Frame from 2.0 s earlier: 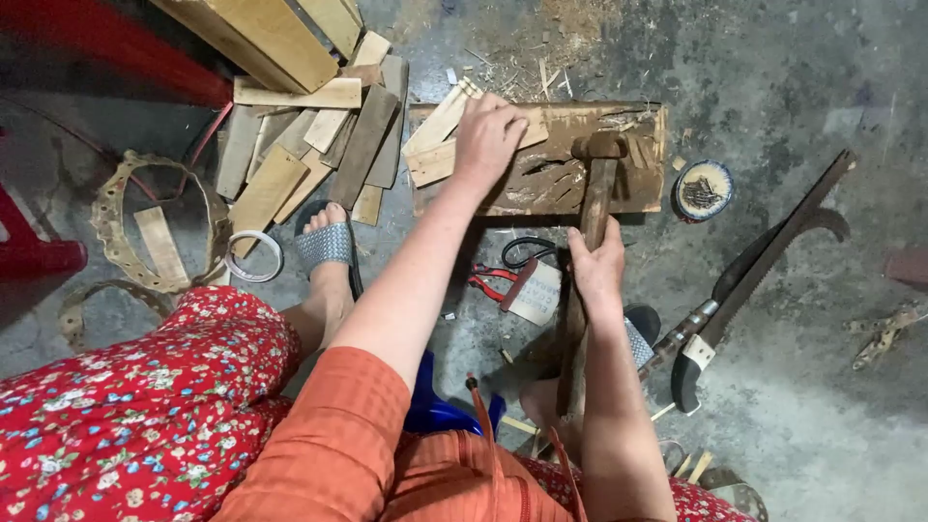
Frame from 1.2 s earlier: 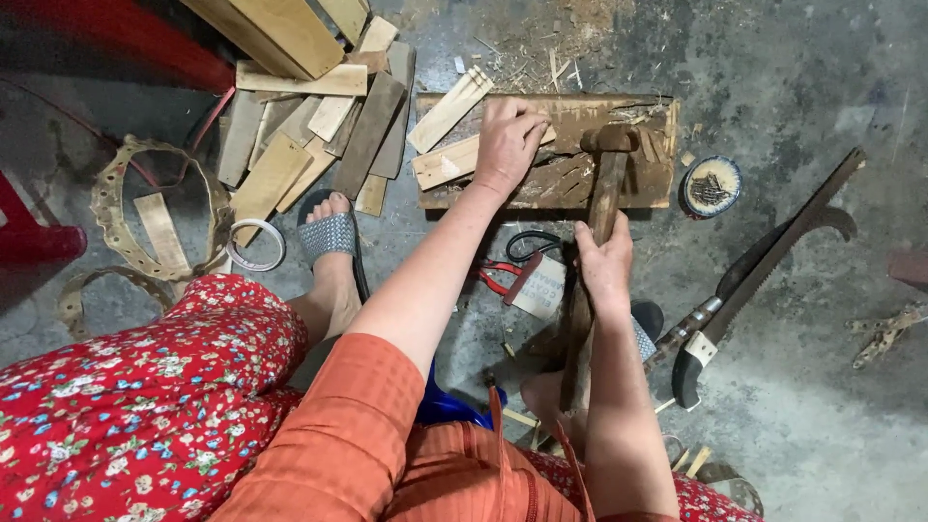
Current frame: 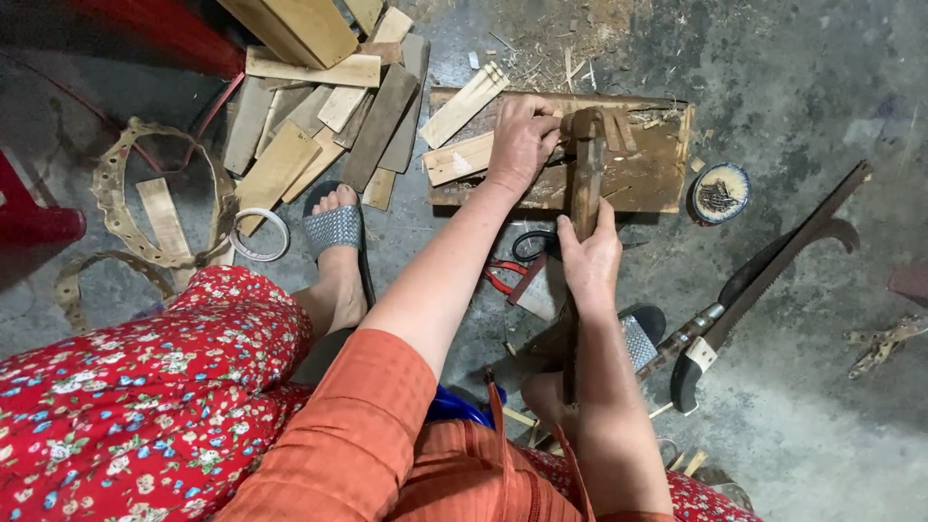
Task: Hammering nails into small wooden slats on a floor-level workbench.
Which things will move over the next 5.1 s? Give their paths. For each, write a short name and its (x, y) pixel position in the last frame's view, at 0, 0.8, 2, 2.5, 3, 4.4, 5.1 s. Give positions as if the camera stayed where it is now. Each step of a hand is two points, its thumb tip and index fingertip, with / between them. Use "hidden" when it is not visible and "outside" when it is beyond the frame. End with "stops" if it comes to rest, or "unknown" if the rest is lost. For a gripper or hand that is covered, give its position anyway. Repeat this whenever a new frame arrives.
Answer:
left hand: (558, 130)/(561, 127) (542, 156)/(540, 110) stops
right hand: (565, 224)/(592, 196) (556, 216)/(587, 191) (548, 219)/(577, 198) (568, 211)/(585, 199) (575, 206)/(587, 201) (571, 209)/(578, 206) (557, 216)/(580, 200)

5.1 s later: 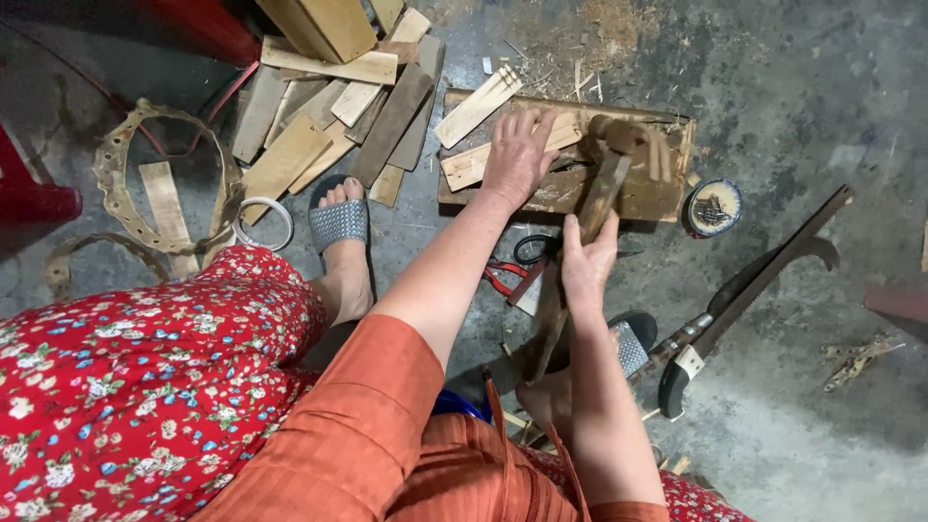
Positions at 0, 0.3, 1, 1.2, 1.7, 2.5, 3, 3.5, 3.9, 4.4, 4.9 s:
claw hammer with wooden handle: (594, 212) (589, 214) (587, 217) (587, 216) (599, 218) (607, 213) (608, 211) (598, 208) (594, 223) (573, 240) (580, 229)
left hand: (556, 156)/(553, 113) (555, 157)/(552, 115) (556, 159)/(554, 116) (557, 160)/(555, 118) (558, 160)/(559, 117) (553, 150)/(567, 136) (543, 145)/(570, 129) (551, 139)/(557, 95) (554, 162)/(557, 112) (550, 163)/(556, 116) (550, 165)/(556, 120)
right hand: (570, 217)/(593, 203) (565, 218)/(590, 203) (565, 222)/(596, 208) (562, 224)/(590, 209) (573, 221)/(597, 209) (585, 216)/(604, 206) (584, 217)/(605, 205) (575, 221)/(601, 204) (571, 234)/(593, 216) (550, 242)/(573, 232) (557, 232)/(581, 221)

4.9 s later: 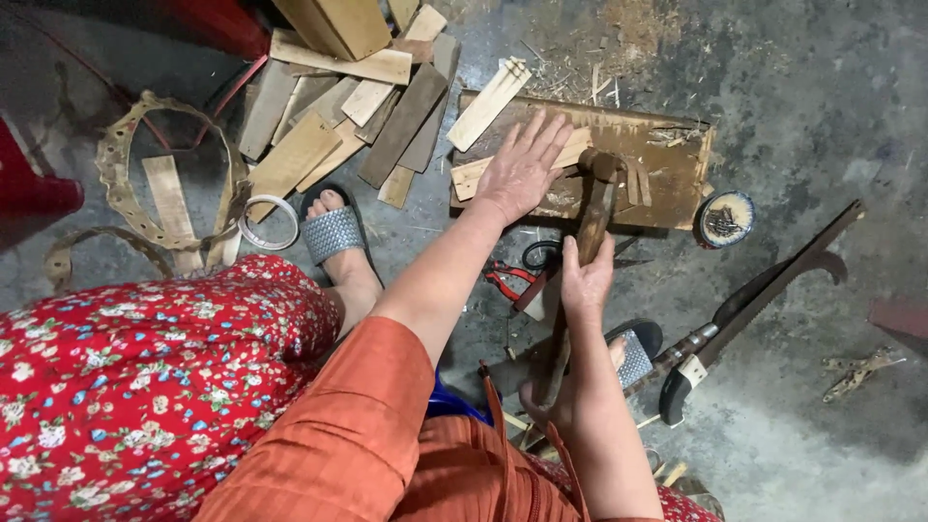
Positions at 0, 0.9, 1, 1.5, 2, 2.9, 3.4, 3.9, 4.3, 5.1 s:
claw hammer with wooden handle: (590, 236) (625, 230) (627, 223) (611, 229) (604, 230) (601, 239) (609, 224) (634, 223) (652, 237) (653, 227)
right hand: (567, 238)/(592, 229) (615, 223)/(616, 230) (615, 217)/(616, 225) (594, 231)/(599, 233) (589, 230)/(598, 228) (580, 244)/(597, 236) (586, 229)/(600, 222) (615, 228)/(646, 220) (633, 244)/(674, 226) (596, 147)/(604, 132)

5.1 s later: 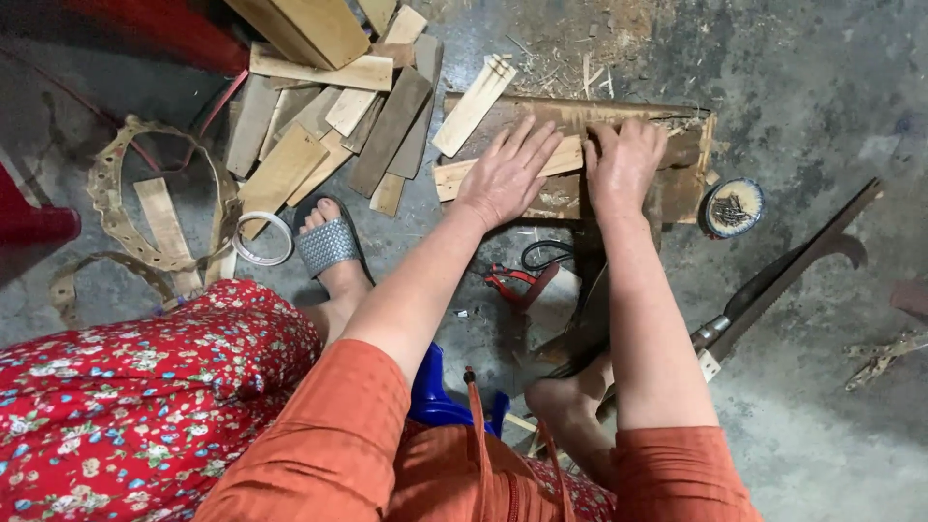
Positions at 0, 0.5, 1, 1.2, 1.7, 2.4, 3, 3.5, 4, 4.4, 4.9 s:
right hand: (588, 144)/(595, 129) (592, 148)/(602, 142) (588, 148)/(595, 145) (585, 145)/(594, 142) (587, 150)/(596, 150) (583, 152)/(592, 152) (583, 151)/(594, 152) (582, 148)/(590, 151) (584, 160)/(593, 153) (623, 210)/(669, 188) (618, 242)/(628, 228)

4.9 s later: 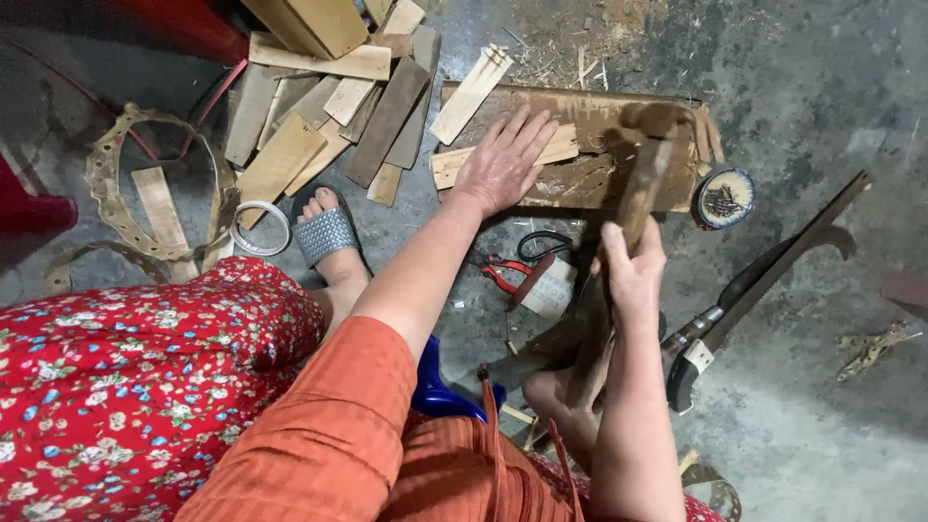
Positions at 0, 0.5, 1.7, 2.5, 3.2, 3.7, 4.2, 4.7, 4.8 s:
claw hammer with wooden handle: (635, 210) (614, 221) (603, 223) (602, 222) (626, 239) (608, 226) stops
pale wooden slat with nail holes: (505, 157) (505, 155) (505, 154) (504, 149) (503, 147) (558, 89) (721, 200) (716, 190) (685, 178)
left hand: (541, 166)/(556, 119) (542, 164)/(556, 118) (541, 162)/(554, 116) (542, 158)/(553, 112) (539, 154)/(554, 105) (556, 128)/(582, 81) (655, 224)/(660, 239) (674, 267)/(643, 268) (654, 226)/(641, 235)
right hand: (614, 227)/(624, 213) (597, 227)/(600, 225) (578, 236)/(608, 209) (575, 235)/(608, 207) (606, 248)/(647, 232) (593, 241)/(619, 236) (587, 236)/(614, 229) (590, 241)/(616, 235) (591, 242)/(617, 237)

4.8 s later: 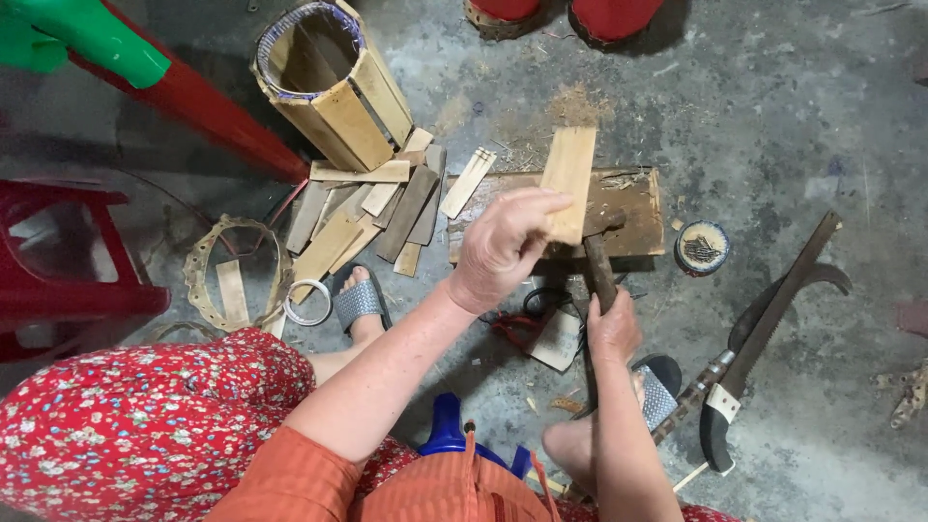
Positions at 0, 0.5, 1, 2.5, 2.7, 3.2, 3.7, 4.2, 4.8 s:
claw hammer with wooden handle: (602, 277) (608, 283) (610, 288) (621, 265) (624, 265) (615, 251) (611, 258) (605, 262) (619, 253)
pale wooden slat with nail holes: (567, 186) (509, 210) (503, 219) stops
left hand: (561, 221)/(550, 226) (465, 210)/(448, 204) (463, 233)/(442, 227) (536, 217)/(528, 179) (533, 214)/(528, 179) (538, 221)/(527, 181) stops
right hand: (593, 298)/(616, 290) (599, 303)/(621, 296) (598, 302)/(620, 294) (605, 263)/(611, 261) (606, 259)/(612, 262) (597, 248)/(605, 249) (591, 253)/(601, 255) (582, 260)/(591, 257) (600, 252)/(608, 250)

